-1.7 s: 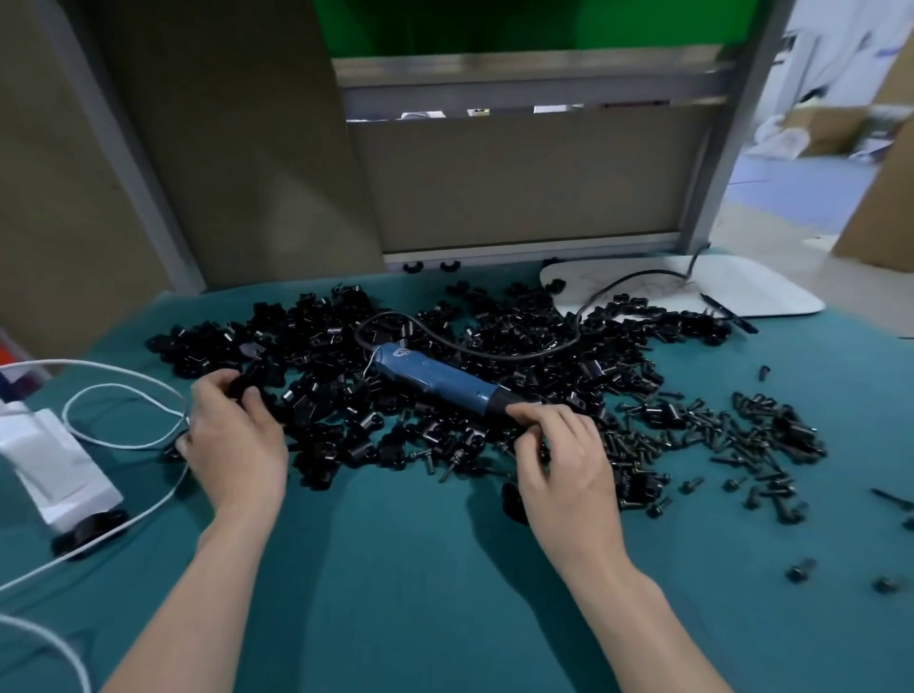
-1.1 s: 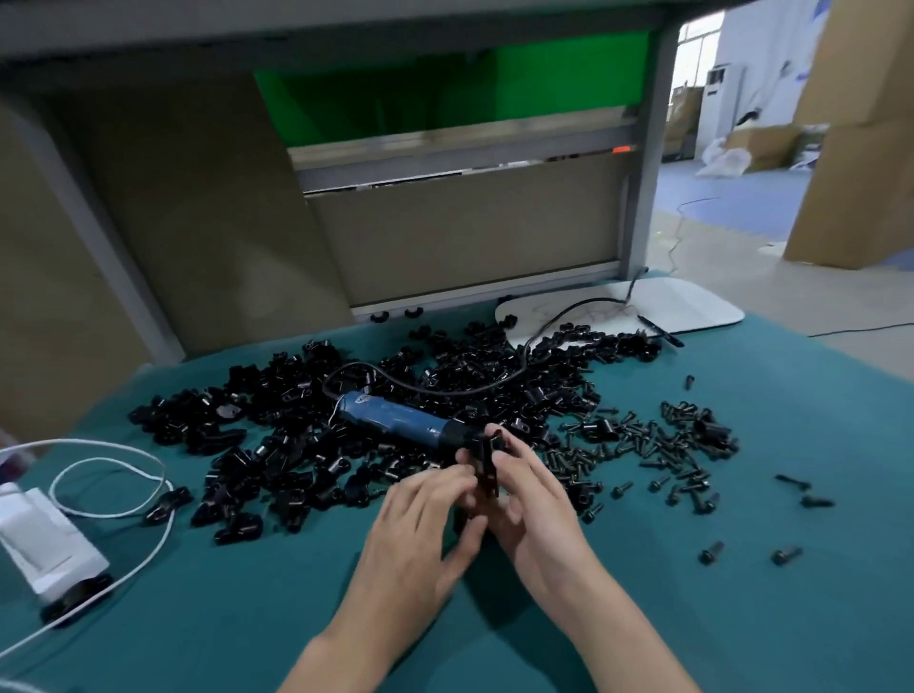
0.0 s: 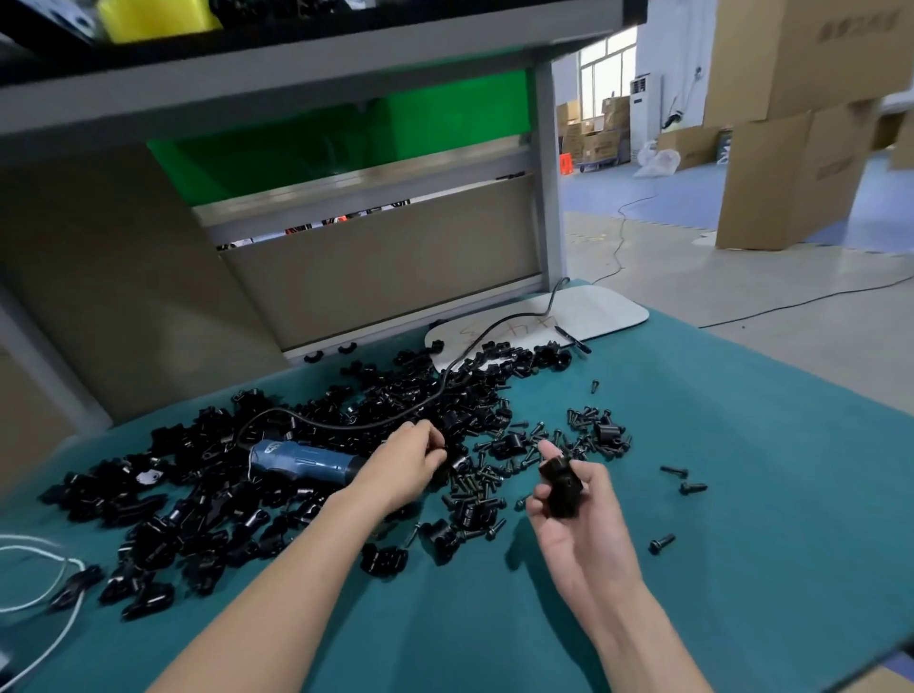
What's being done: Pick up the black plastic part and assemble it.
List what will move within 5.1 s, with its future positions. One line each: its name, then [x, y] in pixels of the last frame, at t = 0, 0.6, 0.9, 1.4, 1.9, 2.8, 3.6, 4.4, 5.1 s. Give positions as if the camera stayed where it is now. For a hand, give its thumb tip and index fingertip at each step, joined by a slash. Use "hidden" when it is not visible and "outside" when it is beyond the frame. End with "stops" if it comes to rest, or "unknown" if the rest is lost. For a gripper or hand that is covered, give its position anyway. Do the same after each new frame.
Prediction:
black plastic bracket body: [561, 487] [492, 502] [468, 509] [461, 512] [472, 508] [464, 511] [540, 486] [502, 502] [460, 534]
small black curved clamp: hidden [430, 492] [425, 501] [439, 511] [459, 505] [453, 507] [522, 480] [489, 504] [447, 535]
dark metal screw: hidden hidden hidden hidden hidden hidden hidden [437, 444] [440, 515]
left hand: [443, 447]/[441, 441] [427, 509]/[417, 499] [423, 507]/[413, 502] [441, 513]/[431, 508] [459, 526]/[450, 513] [455, 528]/[447, 504] [436, 474]/[435, 475] [447, 451]/[445, 439] [433, 516]/[439, 518]
right hand: [561, 460]/[534, 445] [477, 492]/[469, 465] [454, 523]/[460, 494] [445, 524]/[452, 475] [465, 517]/[467, 469] [458, 506]/[459, 471] [542, 471]/[531, 453] [498, 493]/[488, 467] [443, 535]/[443, 493]

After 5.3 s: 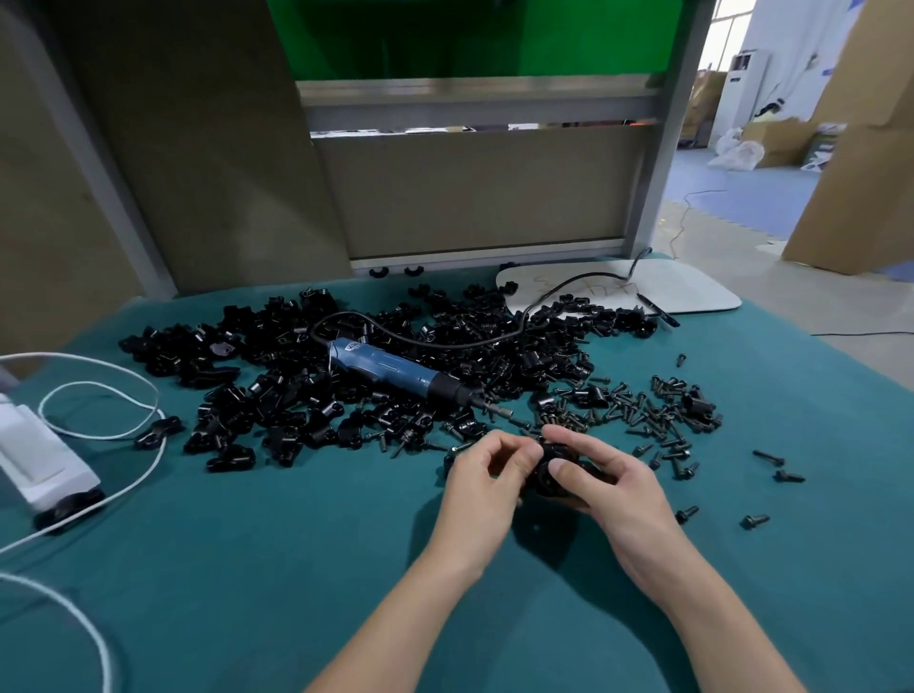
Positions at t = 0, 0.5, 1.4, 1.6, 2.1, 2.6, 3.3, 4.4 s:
black plastic bracket body: [557, 469] [557, 472] [557, 474] [557, 472] [558, 475] [557, 474] [558, 473] [646, 441]
small black curved clamp: [543, 469] [543, 472] [541, 472] [543, 471] [542, 473] [542, 473] [543, 472] [629, 430]
left hand: [533, 443]/[538, 453] [529, 454]/[531, 448] [524, 441]/[529, 469] [529, 453]/[532, 447] [528, 453]/[531, 453] [527, 450]/[531, 453] [531, 456]/[533, 450] [547, 410]/[541, 406]
right hand: [551, 468]/[542, 426] [550, 471]/[541, 429] [541, 470]/[541, 432] [545, 472]/[541, 434] [544, 472]/[539, 433] [549, 474]/[539, 430] [547, 472]/[540, 430] [654, 421]/[635, 404]

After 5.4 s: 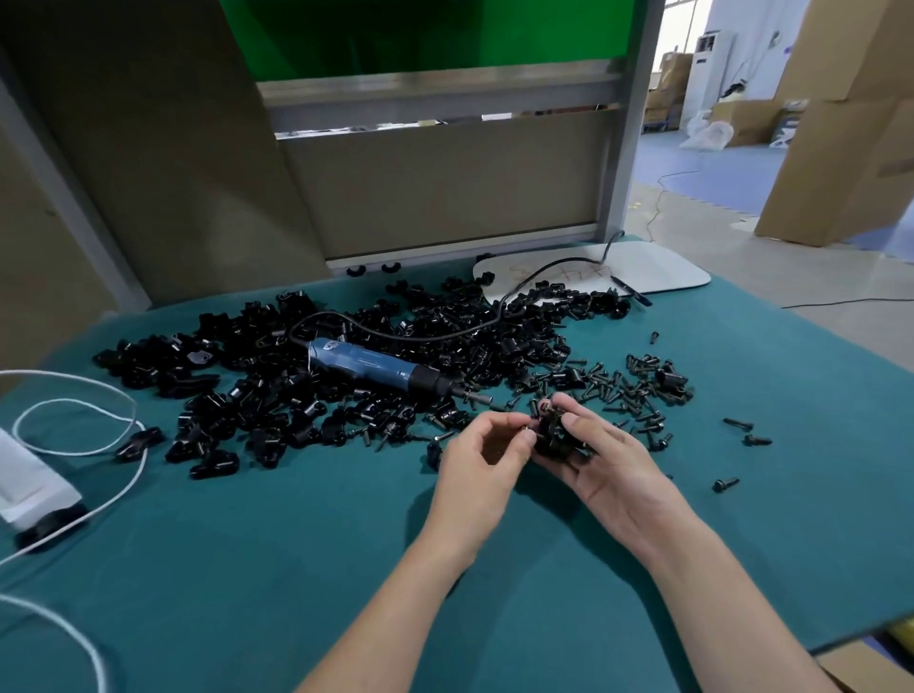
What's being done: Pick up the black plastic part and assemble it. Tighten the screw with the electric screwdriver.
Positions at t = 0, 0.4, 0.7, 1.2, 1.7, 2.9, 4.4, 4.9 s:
blue electric screwdriver: [378, 367] [378, 367] [378, 367] [378, 367] [378, 367] [378, 367] [424, 344] [428, 355]
black plastic bracket body: [558, 436] [558, 438] [559, 440] [559, 444] [558, 448] [564, 446] [573, 420] [577, 418]
small black curved clamp: [547, 433] [548, 437] [549, 438] [548, 440] [547, 444] [550, 440] [562, 420] [565, 417]
dark metal screw: [534, 424] [536, 432] [541, 438] [535, 434] [537, 443] [541, 443] [552, 420] [555, 418]
left hand: [528, 433]/[530, 422] [534, 441]/[537, 431] [541, 446]/[542, 441] [534, 443]/[534, 435] [534, 448]/[538, 450] [538, 445]/[539, 438] [444, 313]/[440, 328] [449, 324]/[444, 338]
right hand: [563, 422]/[546, 402] [558, 424]/[541, 403] [557, 425]/[543, 406] [555, 429]/[540, 409] [551, 432]/[536, 413] [559, 423]/[536, 412] [574, 402]/[562, 389] [573, 403]/[569, 387]

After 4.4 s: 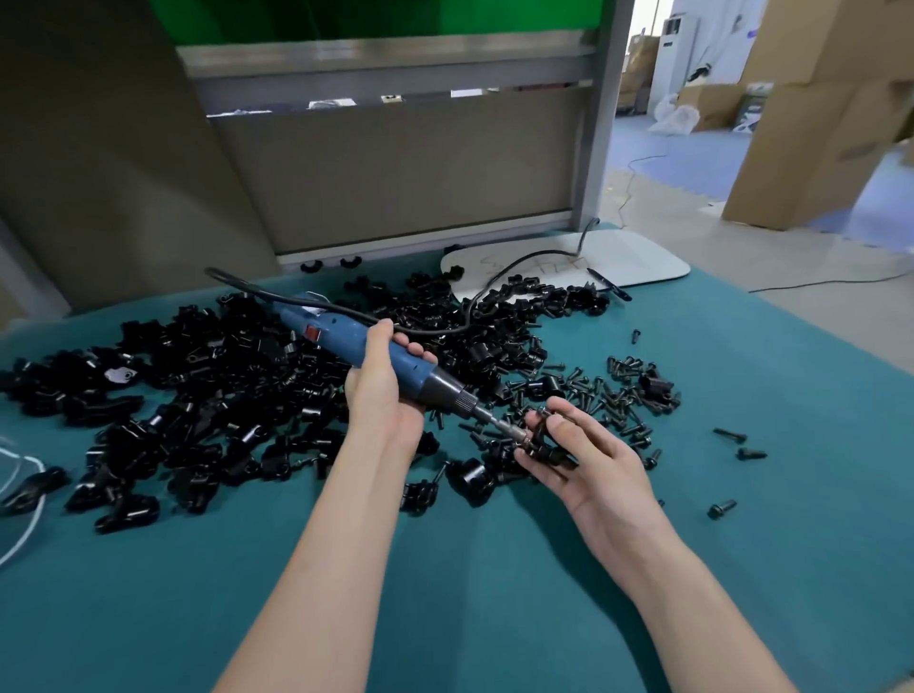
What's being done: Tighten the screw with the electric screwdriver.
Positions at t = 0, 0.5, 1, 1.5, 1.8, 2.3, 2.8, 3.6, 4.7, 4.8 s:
blue electric screwdriver: [380, 357] [386, 369] [387, 373] [388, 384] [395, 367] [359, 382] [357, 360] [360, 360] [339, 386] [339, 386]
black plastic bracket body: [553, 443] [556, 441] [570, 434] [567, 432] [567, 435] [544, 448] [544, 454] [544, 462] [541, 461] [534, 465]
small black curved clamp: [540, 443] [544, 439] [546, 433] [543, 432] [550, 440] [525, 436] [525, 453] [526, 463] [523, 462] [516, 466]
left hand: [402, 320]/[398, 338] [409, 333]/[403, 349] [416, 351]/[406, 362] [414, 357]/[411, 370] [369, 332]/[390, 348] [309, 343]/[364, 354] [291, 325]/[359, 327] [303, 320]/[357, 329] [420, 398]/[430, 403] [479, 439]/[486, 459]
right hand: [553, 424]/[540, 405] [552, 424]/[547, 404] [550, 423]/[549, 395] [553, 424]/[550, 391] [562, 420]/[553, 400] [512, 446]/[511, 410] [536, 436]/[522, 421] [528, 441]/[525, 430] [527, 439]/[522, 425] [520, 441]/[515, 430]

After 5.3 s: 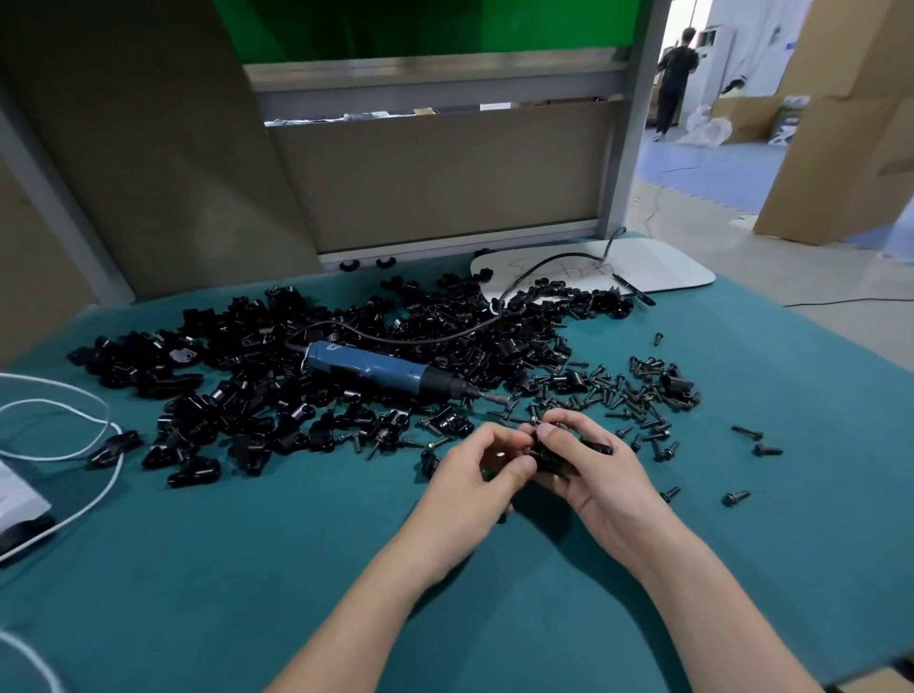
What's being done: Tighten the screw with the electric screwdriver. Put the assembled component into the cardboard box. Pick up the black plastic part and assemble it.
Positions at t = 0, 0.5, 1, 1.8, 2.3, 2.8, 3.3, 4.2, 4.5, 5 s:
black plastic bracket body: [557, 450] [554, 453] [562, 456] [561, 457] [557, 454] [562, 449] [559, 452] [560, 462] [543, 463] [549, 467]
left hand: [531, 456]/[530, 448] [523, 460]/[522, 463] [520, 457]/[519, 492] [528, 460]/[534, 462] [520, 467]/[527, 471] [520, 454]/[527, 462] [512, 455]/[529, 459] [522, 450]/[533, 452] [511, 443]/[509, 461] [519, 448]/[518, 451]
right hand: [541, 429]/[539, 417] [536, 437]/[533, 422] [518, 454]/[521, 446] [540, 440]/[537, 428] [532, 447]/[530, 436] [533, 445]/[530, 433] [530, 446]/[529, 438] [546, 424]/[521, 431] [530, 439]/[506, 439] [533, 435]/[505, 443]

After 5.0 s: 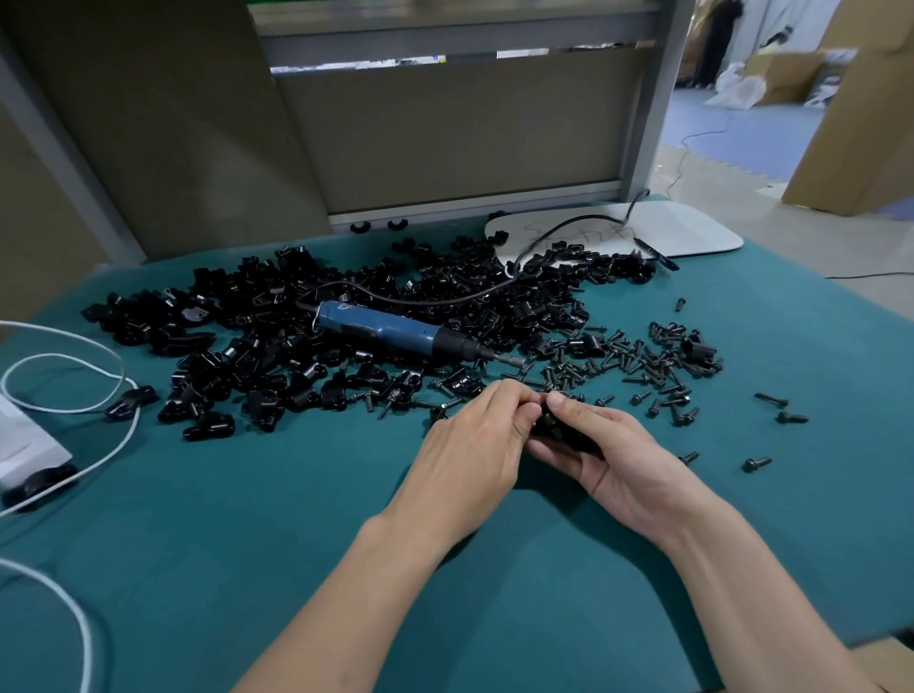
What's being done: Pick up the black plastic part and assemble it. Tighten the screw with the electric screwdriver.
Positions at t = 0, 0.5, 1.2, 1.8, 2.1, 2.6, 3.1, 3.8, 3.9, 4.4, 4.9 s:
blue electric screwdriver: [394, 330] [394, 330] [394, 330] [394, 330] [394, 330] [396, 331] [388, 320] [427, 236] [430, 238] [434, 259] [437, 261]
black plastic bracket body: [566, 427] [562, 425] [558, 420] [563, 426] [562, 424] [571, 392] stops
small black curved clamp: [548, 423] [543, 420] [548, 418] hidden hidden hidden [568, 392] [563, 387] [563, 389] [563, 390] [562, 397]
left hand: [535, 407]/[533, 411] [530, 404]/[523, 404] [534, 409]/[538, 413] [530, 420]/[521, 441] [539, 426]/[527, 442] [419, 307]/[378, 335] [401, 290]/[391, 310] [453, 213]/[445, 226] [457, 217]/[450, 231] [466, 237]/[458, 251] [475, 257]/[461, 260]
right hand: [550, 395]/[520, 402] [548, 393]/[516, 404] [542, 390]/[528, 400] [535, 402]/[537, 422] [534, 403]/[534, 423] [541, 362]/[540, 383] [564, 345]/[558, 371] [561, 359]/[557, 380] [559, 360]/[559, 383] stops

